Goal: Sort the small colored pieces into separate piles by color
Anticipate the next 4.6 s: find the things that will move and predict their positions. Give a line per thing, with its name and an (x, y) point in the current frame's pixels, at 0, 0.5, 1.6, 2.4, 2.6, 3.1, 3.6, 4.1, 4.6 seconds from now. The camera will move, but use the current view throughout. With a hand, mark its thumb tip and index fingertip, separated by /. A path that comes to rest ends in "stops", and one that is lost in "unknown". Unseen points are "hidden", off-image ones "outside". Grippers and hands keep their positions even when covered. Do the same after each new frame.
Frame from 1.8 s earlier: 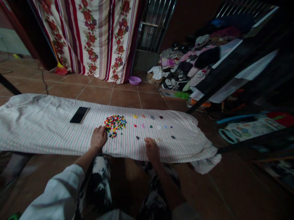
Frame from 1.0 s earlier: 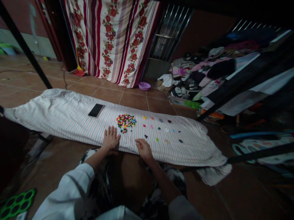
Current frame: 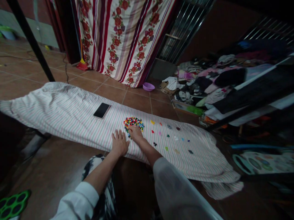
small dark gray piece: hidden hidden (135, 129) (178, 149) (192, 155) stops
right hand: (130, 129)/(127, 129) (129, 127)/(128, 128) (136, 131)/(134, 129) (179, 151)/(177, 150) (193, 157)/(191, 155) (197, 159)/(194, 156) (198, 159)/(194, 155) stops

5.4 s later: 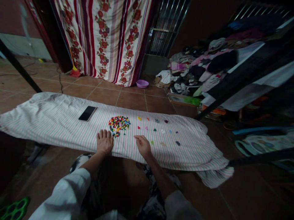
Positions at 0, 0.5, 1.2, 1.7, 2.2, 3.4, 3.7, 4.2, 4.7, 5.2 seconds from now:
small black piece: hidden hidden hidden (112, 131) (135, 132) (140, 138) (140, 138) (140, 138) (140, 138) hidden
right hand: (137, 139)/(133, 137) (119, 138)/(115, 137) (113, 136)/(110, 135) (112, 133)/(110, 132) (135, 133)/(133, 131) (143, 142)/(140, 136) (144, 141)/(141, 135) (119, 139)/(117, 136) (117, 136)/(115, 134) (118, 135)/(116, 134)

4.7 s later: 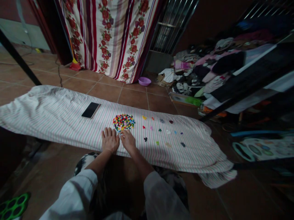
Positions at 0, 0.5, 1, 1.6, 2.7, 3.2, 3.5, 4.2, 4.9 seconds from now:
small dark gray piece: hidden (122, 132) (124, 133) (128, 136) hidden (185, 145) (184, 144) (183, 143) (180, 143)
right hand: (122, 135)/(120, 134) (123, 135)/(121, 133) (125, 134)/(125, 133) (129, 136)/(128, 134) unknown

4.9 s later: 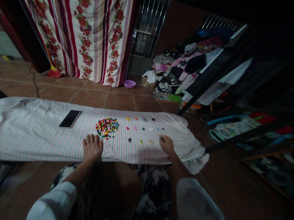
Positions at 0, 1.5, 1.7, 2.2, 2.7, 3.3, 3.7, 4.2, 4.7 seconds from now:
small beige piece: hidden hidden hidden (101, 136) (110, 145) (136, 151) (154, 148) (157, 144) (152, 141)
left hand: (101, 141)/(97, 137) (97, 145)/(96, 138) (99, 146)/(96, 139) (101, 148)/(97, 139) (102, 148)/(99, 138) (101, 149)/(98, 139) (99, 153)/(96, 147) (99, 155)/(97, 147) (100, 155)/(97, 145)
right hand: (161, 140)/(159, 136) (102, 139)/(101, 138) (102, 138)/(101, 139) (101, 138)/(100, 139) (109, 147)/(109, 147) (137, 151)/(135, 152) (155, 147)/(155, 147) (158, 143)/(159, 143) (153, 139)/(153, 140)

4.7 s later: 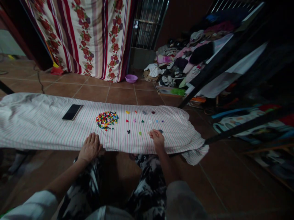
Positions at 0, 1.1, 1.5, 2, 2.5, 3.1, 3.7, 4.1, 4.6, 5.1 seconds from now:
left hand: (101, 145)/(98, 136) (94, 146)/(97, 145) (92, 151)/(95, 149) (94, 150)/(98, 143) (97, 154)/(100, 144) (99, 153)/(102, 145) (99, 152)/(100, 147) (100, 147)/(102, 147) (105, 145)/(105, 139) (104, 141)/(102, 134)
right hand: (151, 130)/(152, 131) (155, 137)/(152, 133) (155, 141)/(152, 137) (141, 143)/(139, 141) (115, 137)/(112, 135) (112, 129)/(111, 125) (111, 129)/(110, 128) (110, 129)/(108, 127) (112, 130)/(113, 127) (114, 131)/(115, 128)

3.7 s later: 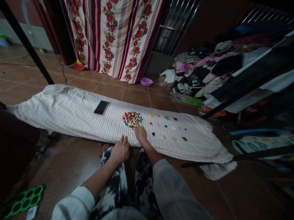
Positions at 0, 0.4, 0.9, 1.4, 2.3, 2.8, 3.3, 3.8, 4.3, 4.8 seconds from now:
small dark gray piece: (135, 128) (137, 127) (142, 129) (145, 130) (176, 134) (190, 138) (186, 139) stops
left hand: (129, 150)/(129, 145) (131, 145)/(131, 145) (135, 144)/(133, 138) (132, 140)/(129, 133) (124, 125)/(121, 121) (123, 124)/(120, 122) stops
right hand: (137, 129)/(135, 128) (137, 129)/(135, 127) (143, 130)/(142, 128) (146, 132)/(145, 129) (177, 136)/(175, 134) (192, 141)/(188, 139) (188, 141)/(184, 137) (189, 141)/(185, 137) (165, 131)/(161, 128) (135, 128)/(132, 128)

